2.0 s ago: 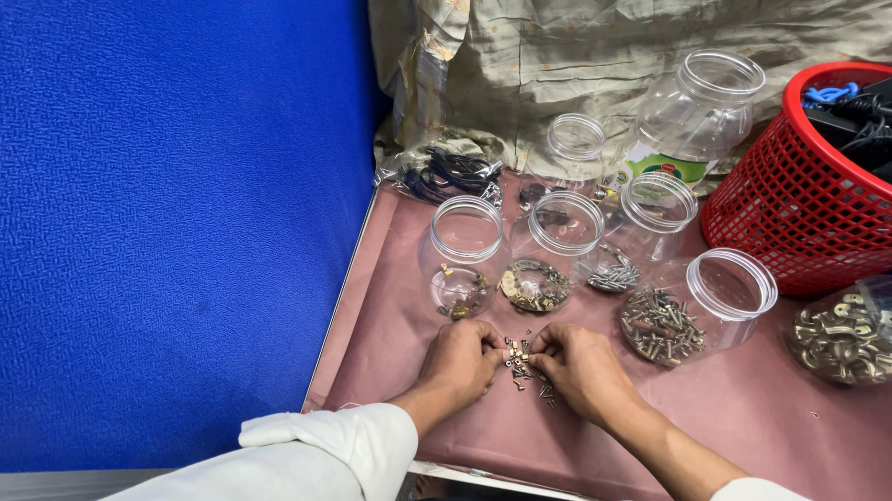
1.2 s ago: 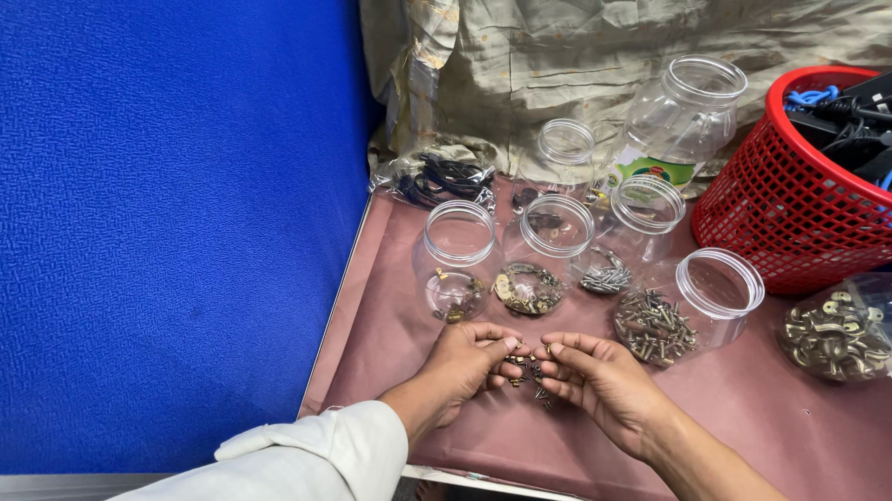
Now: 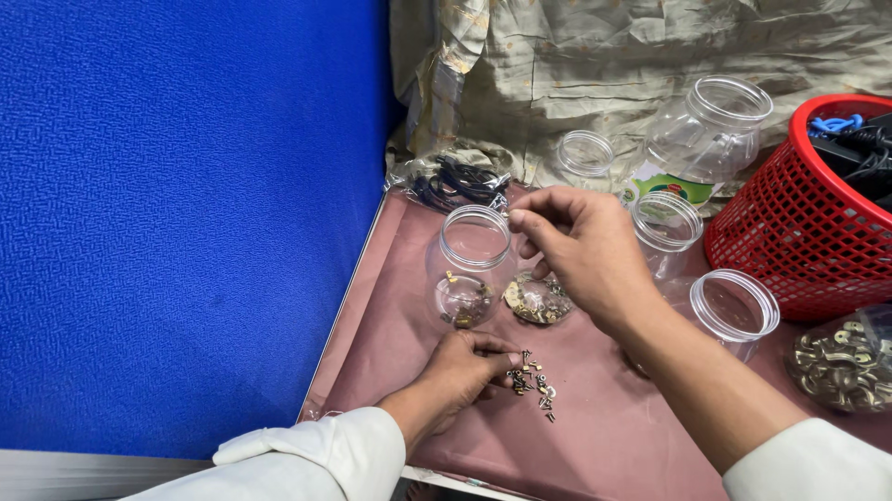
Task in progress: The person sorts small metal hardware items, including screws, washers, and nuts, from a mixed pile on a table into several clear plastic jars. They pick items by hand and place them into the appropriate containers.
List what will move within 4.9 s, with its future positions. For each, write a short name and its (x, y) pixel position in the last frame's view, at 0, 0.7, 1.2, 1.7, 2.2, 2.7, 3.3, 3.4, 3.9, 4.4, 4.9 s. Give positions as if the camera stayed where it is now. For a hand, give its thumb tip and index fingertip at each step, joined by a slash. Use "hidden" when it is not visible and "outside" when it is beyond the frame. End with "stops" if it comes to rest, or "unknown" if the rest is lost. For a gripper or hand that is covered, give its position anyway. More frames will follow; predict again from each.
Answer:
small brass nut: (521, 356) (529, 359) (550, 348) (547, 296) (500, 239) hidden hidden hidden hidden hidden hidden
small brass terminal with screw: hidden hidden hidden hidden hidden hidden hidden hidden (525, 361) (547, 352) (553, 350)
left hand: (520, 362)/(520, 359) (526, 362)/(527, 357) (548, 349)/(541, 341) (535, 334)/(536, 340) (522, 350)/(520, 347) (493, 359)/(499, 361) (496, 374)/(497, 342) (502, 375)/(507, 352) (504, 374)/(504, 335) (500, 369)/(500, 336) (546, 352)/(552, 343)
right hand: (519, 220)/(513, 222) (617, 243)/(607, 238) (553, 351)/(550, 349) (554, 306)/(544, 296) (508, 245)/(502, 231) (547, 354)/(548, 349) (524, 367)/(521, 352) (523, 370)/(525, 358) (535, 365)/(535, 359) (559, 350)/(548, 345) (566, 347)/(559, 346)

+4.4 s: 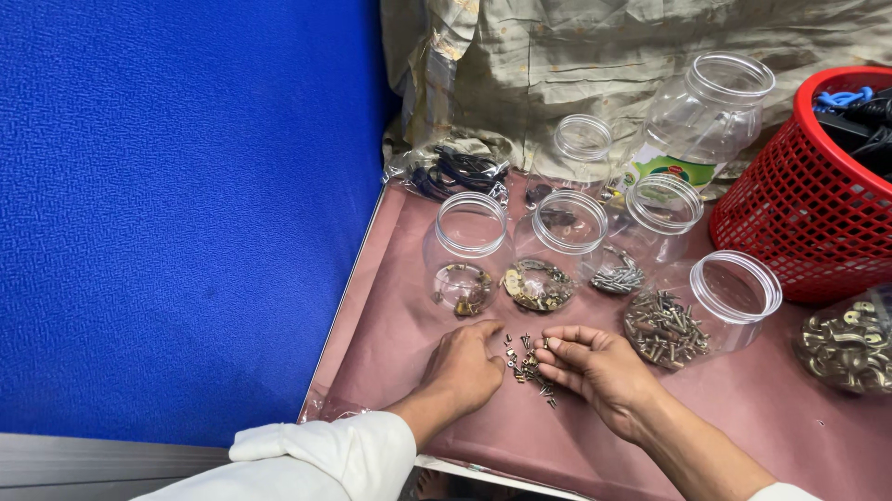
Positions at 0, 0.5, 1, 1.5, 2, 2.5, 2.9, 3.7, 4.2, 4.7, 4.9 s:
small brass terminal with screw: (545, 342) (549, 341) (558, 342) (540, 333) (529, 312) (529, 324) (573, 325) (504, 223) hidden hidden hidden
left hand: (497, 361)/(497, 328) (542, 343)/(548, 333) (552, 341)/(554, 340) (533, 329)/(537, 330) (515, 317)/(522, 312) (519, 323)/(521, 315) (534, 321)/(538, 318) (459, 275)/(510, 312) (462, 275)/(511, 310) (462, 276)/(506, 309) (466, 288)/(503, 319)
right hand: (557, 339)/(546, 336) (563, 337)/(556, 336) (568, 339)/(568, 336) (550, 331)/(547, 325) (547, 306)/(537, 305) (543, 324)/(538, 316) (573, 311)/(548, 314) (508, 225)/(507, 233) (598, 196)/(581, 189) (593, 226)/(589, 224) (607, 215)/(601, 214)

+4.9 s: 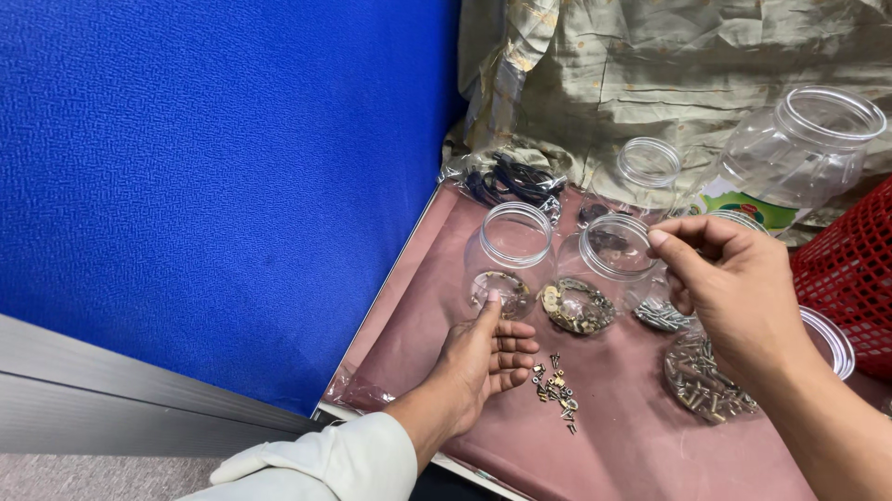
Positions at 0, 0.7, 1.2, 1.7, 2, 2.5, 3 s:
small metal fastener: hidden hidden hidden (551, 377) (547, 357) (553, 287) (536, 240)
left hand: (491, 296)/(526, 335) (531, 368)/(539, 367) (531, 376)/(539, 373) (533, 376)/(543, 375) (542, 357)/(542, 365) (516, 289)/(517, 326) (488, 290)/(504, 311)
right hand: (656, 242)/(649, 241) (559, 381)/(546, 351) (553, 386)/(551, 366) (554, 383)/(553, 367) (557, 364)/(555, 360) (563, 297)/(556, 294) (549, 247)/(549, 243)

